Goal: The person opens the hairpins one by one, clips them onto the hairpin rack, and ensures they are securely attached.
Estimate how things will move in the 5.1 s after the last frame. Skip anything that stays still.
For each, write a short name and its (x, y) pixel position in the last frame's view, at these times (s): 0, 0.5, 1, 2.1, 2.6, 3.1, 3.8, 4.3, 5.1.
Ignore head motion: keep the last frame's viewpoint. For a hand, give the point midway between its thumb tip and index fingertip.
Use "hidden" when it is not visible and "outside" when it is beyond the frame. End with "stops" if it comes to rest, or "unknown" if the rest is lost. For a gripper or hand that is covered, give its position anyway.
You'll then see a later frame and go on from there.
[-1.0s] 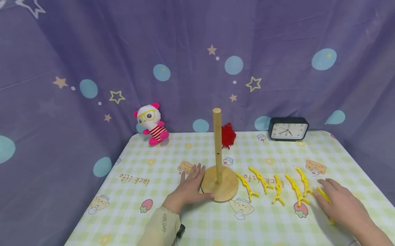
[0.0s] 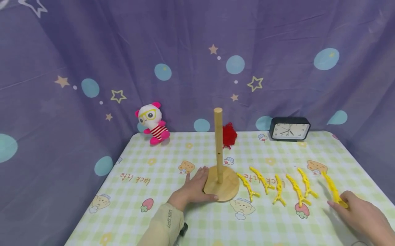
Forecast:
yellow hair clip: (333, 189) (298, 172) (267, 165) (224, 172) (224, 174) stops
yellow hair clip: (307, 183) (307, 183) (307, 183) (307, 183) (307, 183) (307, 183) (307, 183) (307, 182) (303, 174)
right hand: (330, 203) (299, 180) (272, 170) (228, 171) (229, 172) (255, 173) (299, 181) (303, 191) (302, 184)

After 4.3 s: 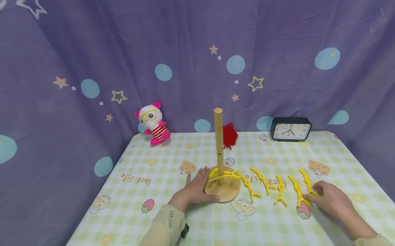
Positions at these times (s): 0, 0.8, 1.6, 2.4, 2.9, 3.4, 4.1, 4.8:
yellow hair clip: (308, 182) (304, 174) (254, 171) (226, 171) (225, 173) stops
right hand: (304, 192) (303, 184) (261, 175) (231, 171) (241, 171) (268, 177) (291, 188) (294, 204)

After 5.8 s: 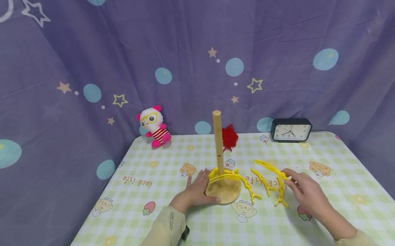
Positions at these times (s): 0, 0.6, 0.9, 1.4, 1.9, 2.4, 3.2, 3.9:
yellow hair clip: (272, 169) (246, 164) (230, 168) (226, 172) stops
yellow hair clip: (282, 192) (282, 192) (282, 192) (282, 192) (282, 192) (282, 192) (281, 186) (258, 164)
right hand: (278, 177) (253, 170) (239, 170) (233, 170) (261, 174) (274, 192) (277, 198) (264, 170)

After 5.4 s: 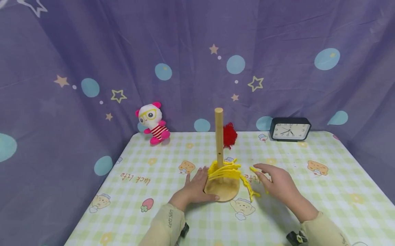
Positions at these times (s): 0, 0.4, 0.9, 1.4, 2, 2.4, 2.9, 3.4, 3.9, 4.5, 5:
yellow hair clip: (258, 174) (258, 174) (263, 179) (263, 178) (264, 173) (257, 161) (242, 158) (223, 161) (225, 163) stops
right hand: (251, 170) (262, 185) (261, 190) (262, 189) (263, 184) (263, 169) (250, 162) (229, 162) (244, 167) (246, 195) (246, 199)

